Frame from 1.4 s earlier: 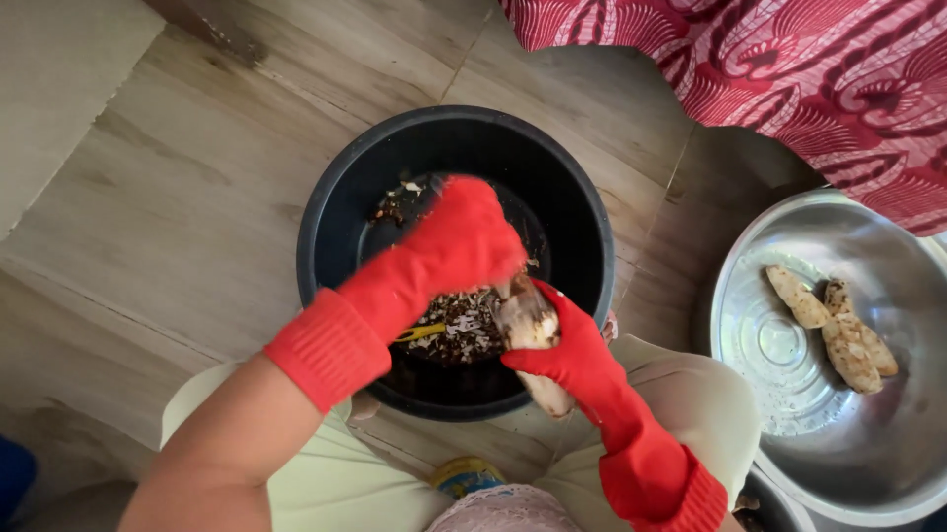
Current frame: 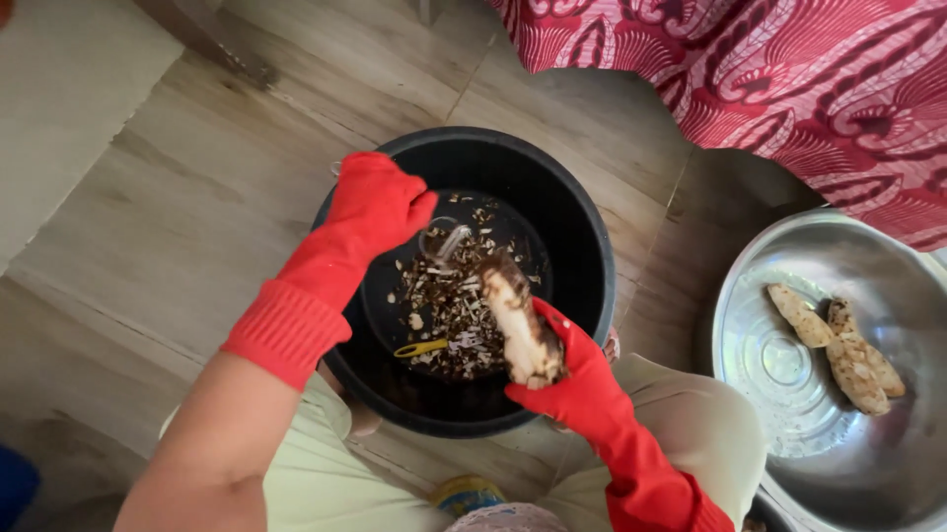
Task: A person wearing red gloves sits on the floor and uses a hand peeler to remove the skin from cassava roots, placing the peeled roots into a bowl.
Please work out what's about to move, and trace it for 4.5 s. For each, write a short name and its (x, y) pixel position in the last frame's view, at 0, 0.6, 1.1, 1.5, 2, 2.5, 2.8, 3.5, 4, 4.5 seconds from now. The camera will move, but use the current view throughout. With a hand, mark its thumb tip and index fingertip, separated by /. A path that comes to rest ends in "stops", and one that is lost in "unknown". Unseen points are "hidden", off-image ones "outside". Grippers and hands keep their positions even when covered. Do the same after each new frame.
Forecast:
large partly peeled cassava root: (525, 337) (531, 343) (539, 348) (549, 363) (545, 350) (557, 346) (556, 357) (548, 361) (552, 357) (544, 348)
metal hand peeler: (441, 238) (481, 258) (466, 228) (518, 314) (488, 273) (465, 231) (523, 312) (527, 301) (506, 289) (489, 258)
left hand: (428, 192)/(403, 207) (476, 211)/(451, 221) (457, 188)/(423, 200) (526, 257)/(488, 270) (482, 208)/(460, 230) (452, 187)/(425, 197) (531, 258)/(485, 274) (562, 259)/(516, 259) (530, 244)/(491, 244) (501, 212)/(471, 218)
right hand: (510, 409)/(534, 314) (519, 397)/(528, 305) (529, 364)/(524, 301) (569, 295)/(525, 290) (546, 298)/(523, 274) (598, 302)/(531, 313) (586, 308)/(536, 319) (579, 301)/(524, 310) (580, 311)/(528, 321) (549, 316)/(543, 280)

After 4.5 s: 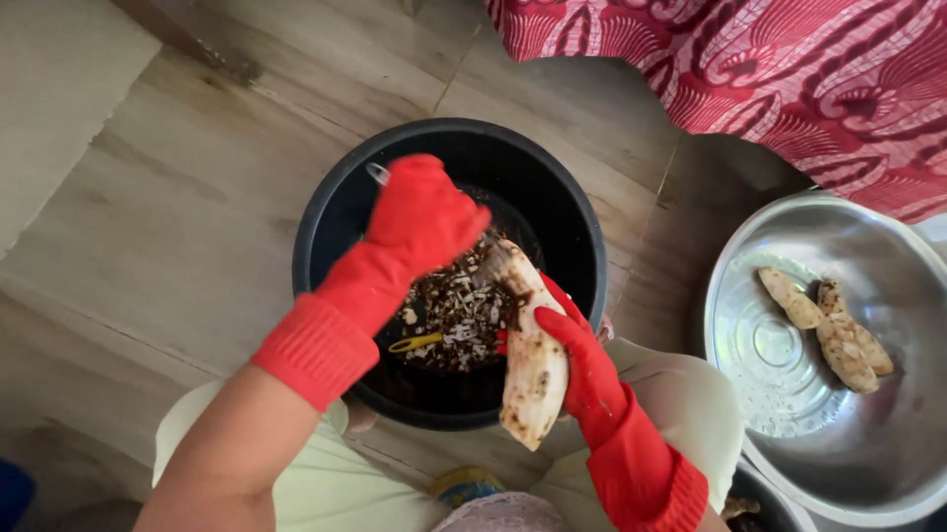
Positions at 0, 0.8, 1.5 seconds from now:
metal hand peeler: (476, 253) (453, 235) (474, 244)
left hand: (487, 206)/(457, 213) (443, 187)/(418, 197) (486, 200)/(452, 198)
right hand: (538, 308)/(533, 272) (524, 326)/(533, 282) (564, 299)/(519, 310)

